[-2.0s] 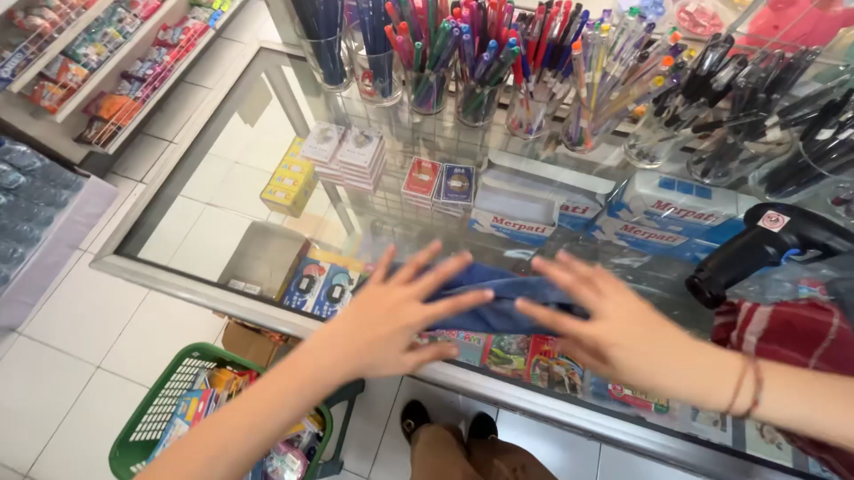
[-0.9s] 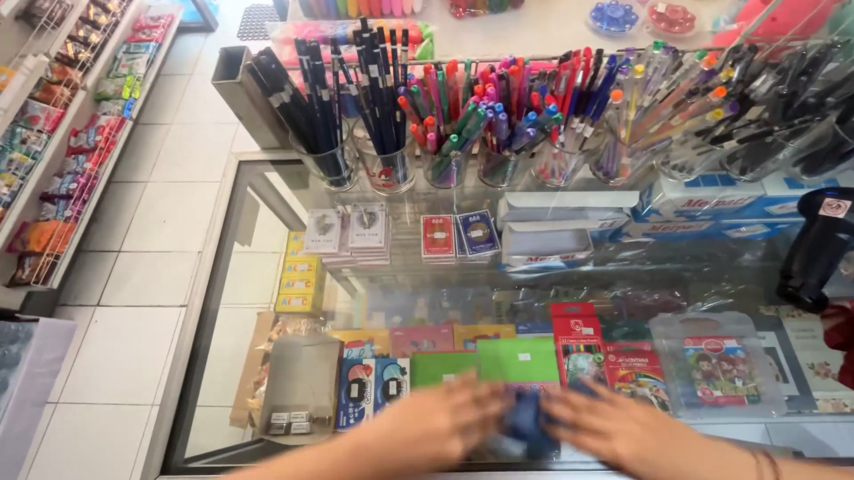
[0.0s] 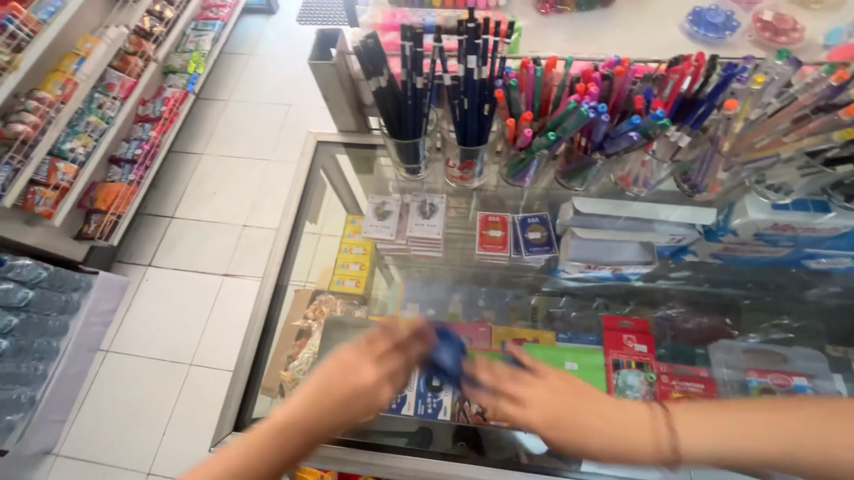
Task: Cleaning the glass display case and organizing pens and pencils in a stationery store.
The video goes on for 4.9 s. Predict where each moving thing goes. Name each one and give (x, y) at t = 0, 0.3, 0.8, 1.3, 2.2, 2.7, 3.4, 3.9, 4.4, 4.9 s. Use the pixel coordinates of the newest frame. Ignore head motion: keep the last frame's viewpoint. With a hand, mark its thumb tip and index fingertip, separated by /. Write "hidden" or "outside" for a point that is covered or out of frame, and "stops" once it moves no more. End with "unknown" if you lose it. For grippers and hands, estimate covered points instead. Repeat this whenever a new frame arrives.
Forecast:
blue cleaning cloth: (444, 357) (467, 295) stops
clear cup of black and navy pencils: (403, 117) (403, 117) (404, 94) (419, 191) (802, 249) outside stops
clear cup of navy blue pencils: (467, 120) (467, 120) (477, 91) (489, 172) outside outside outside stops
cup of orange, green and pink pens: (534, 133) (534, 133) (534, 133) (534, 133) (534, 133) (534, 133) (539, 100) (513, 146) (615, 264) (821, 361)
cup of purple, blue and pink pens: (594, 136) (594, 136) (594, 136) (594, 136) (594, 136) (594, 136) (616, 110) (625, 124) (715, 291) outside
left hand: (396, 389)/(419, 366) (385, 308)/(392, 276) (424, 145)/(405, 138) (429, 240)/(414, 233) (789, 295)/(781, 263) (626, 207)/(633, 194) (512, 146)/(528, 133) (486, 199)/(496, 181) (562, 329)/(586, 297) (725, 401)/(773, 381)
right hand: (522, 425)/(463, 395) (483, 318)/(448, 260) (460, 157)/(480, 140) (493, 231)/(517, 218) outside outside (612, 152)/(623, 134) (592, 167)/(612, 163) (681, 347)/(713, 346) outside

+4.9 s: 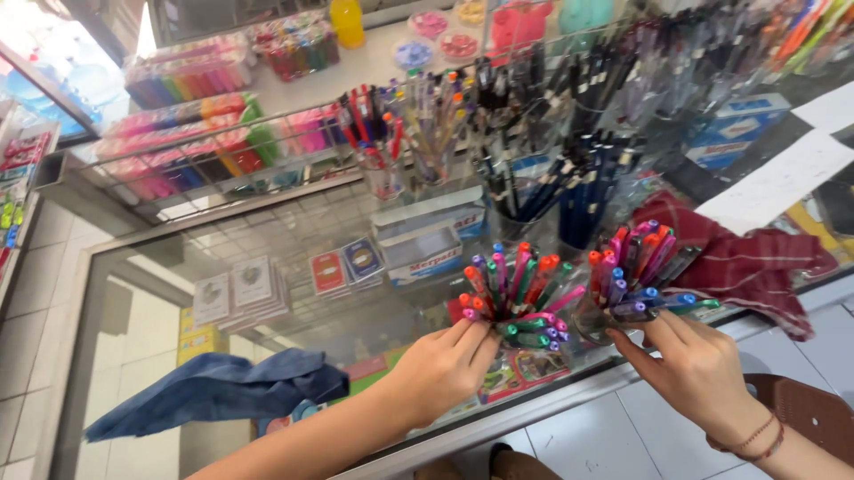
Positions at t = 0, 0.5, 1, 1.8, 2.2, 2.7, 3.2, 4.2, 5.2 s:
cup of orange, green and pink pens: (518, 300) (548, 288) stops
cup of purple, blue and pink pens: (634, 280) (655, 261) (658, 249) (631, 252) stops
cup of red and blue pens: (376, 144) (376, 144) (358, 132) (458, 361) (557, 375) outside (768, 150) (753, 142) (775, 140)
cup of clear pens with colored tips: (431, 131) (431, 131) (431, 131) (431, 131) (431, 131) (409, 114) (394, 157) (701, 65) (675, 168)
left hand: (473, 367)/(492, 333) (513, 341)/(513, 323) (376, 176)/(362, 151) (417, 441)/(421, 402) (442, 373)/(443, 357) (423, 159)/(422, 132) (397, 203)/(395, 194) (664, 124)/(683, 112) (626, 194)/(642, 173)
right hand: (619, 335)/(633, 321) (635, 310)/(661, 307) (635, 301)/(658, 299) (478, 453)/(474, 386) (538, 450)/(551, 417) (816, 393)/(853, 389) (722, 193)/(755, 188) (696, 185)/(725, 183) (714, 195)/(738, 174)

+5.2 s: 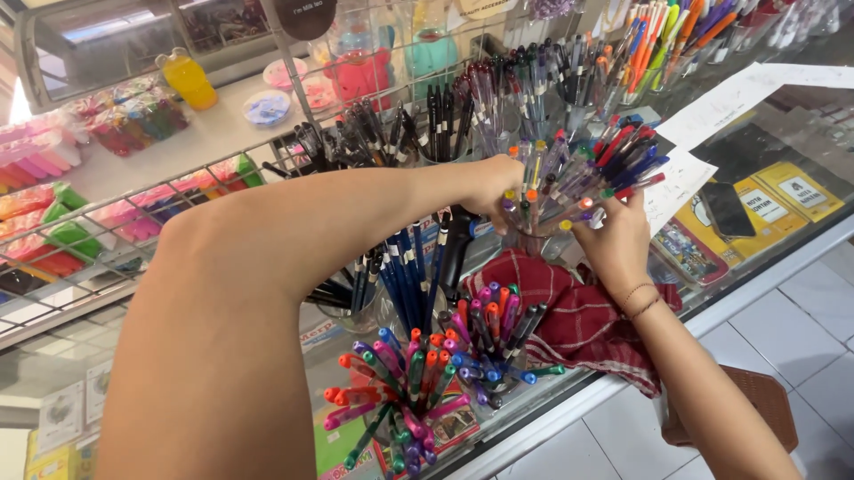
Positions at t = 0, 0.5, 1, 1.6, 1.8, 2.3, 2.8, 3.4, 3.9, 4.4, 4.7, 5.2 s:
blue cleaning cloth: hidden hidden hidden outside outside outside (102, 453) (109, 319) outside outside outside outside
cup of red and blue pens: (614, 167) (621, 162) (594, 147) hidden hidden hidden hidden hidden hidden hidden hidden hidden
cup of clear pens with colored tips: (540, 200) (543, 194) (514, 170) (514, 170) (514, 170) hidden hidden hidden hidden hidden hidden hidden
left hand: (500, 233)/(512, 209) (498, 216)/(519, 196) (421, 159)/(441, 109) outside outside outside (206, 468)/(173, 417) (167, 313)/(150, 291) outside/(173, 473) outside/(116, 435) (105, 380)/(95, 351) outside
right hand: (576, 224)/(592, 201) (578, 220)/(591, 193) (630, 235)/(643, 214) outside outside (319, 451)/(283, 441) (240, 462)/(225, 409) (193, 327)/(186, 300) outside (164, 461)/(153, 425) (118, 384)/(120, 352) (1, 442)/outside

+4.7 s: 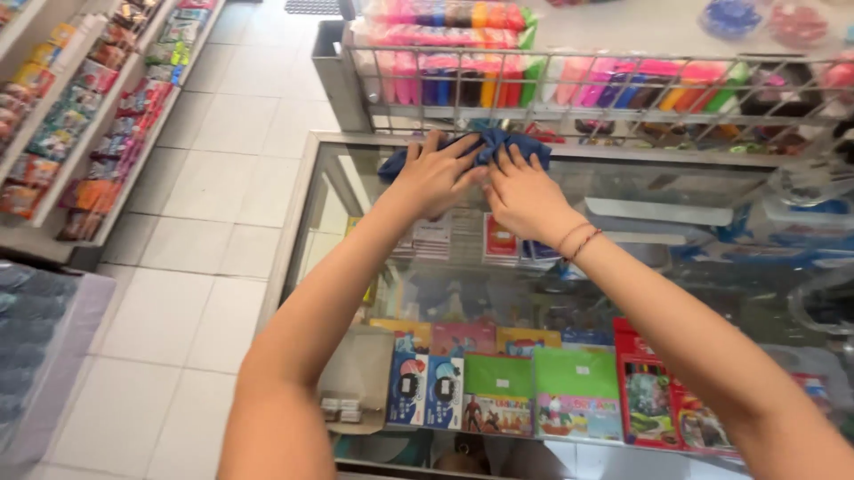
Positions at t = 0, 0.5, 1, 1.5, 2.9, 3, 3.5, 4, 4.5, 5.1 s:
blue cleaning cloth: (480, 147) (358, 131) (351, 150) (311, 334) (354, 138) (357, 145) (505, 377) (551, 174) (591, 157) (686, 202)
left hand: (480, 180)/(474, 148) (357, 161)/(351, 141) (343, 181)/(344, 166) (308, 417)/(308, 382) (368, 160)/(359, 145) (374, 168)/(370, 153) outside/(499, 419) (554, 225)/(546, 178) (586, 209)/(584, 176) (685, 242)/(684, 201)
right hand: (483, 190)/(486, 161) (370, 176)/(365, 145) (370, 189)/(360, 164) (363, 382)/(333, 356) (393, 175)/(385, 146) (400, 179)/(394, 155) (564, 441)/(546, 402) (567, 214)/(576, 186) (596, 207)/(602, 189) (675, 258)/(698, 221)

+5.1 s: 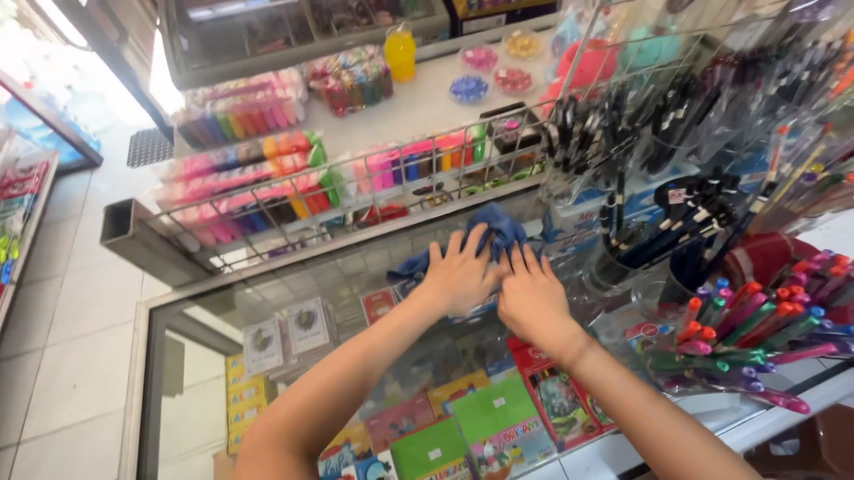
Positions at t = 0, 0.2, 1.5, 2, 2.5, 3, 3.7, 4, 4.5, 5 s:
blue cleaning cloth: (487, 236) (479, 192) (560, 442) outside outside outside outside outside (662, 469) outside
left hand: (500, 270)/(488, 235) (495, 219)/(486, 194) outside outside outside outside outside outside outside outside
right hand: (501, 285)/(503, 247) (492, 233)/(501, 203) outside/(611, 478) outside outside outside outside outside outside/(741, 472) outside

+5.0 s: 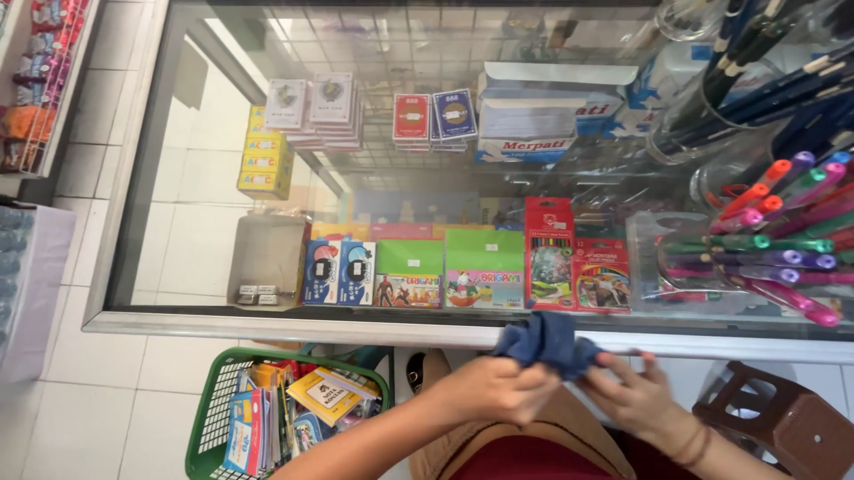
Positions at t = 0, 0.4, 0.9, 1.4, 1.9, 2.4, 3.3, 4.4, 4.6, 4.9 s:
blue cleaning cloth: (547, 344) (432, 341) (538, 297) (594, 101) outside (598, 272) (811, 413) outside stops
left hand: (525, 387)/(537, 378) (434, 379)/(437, 376) (507, 357)/(541, 319) (552, 141)/(585, 105) (562, 21)/(576, 2) (490, 301)/(535, 286) (703, 422)/(772, 384) (565, 290)/(583, 250) (568, 288)/(587, 250) (572, 286)/(590, 251)
right hand: (588, 382)/(575, 371) (490, 381)/(477, 364) (592, 350)/(553, 316) (636, 327)/(614, 285) (712, 365)/(709, 346) (705, 375)/(703, 360) (718, 408)/(763, 367) outside outside outside

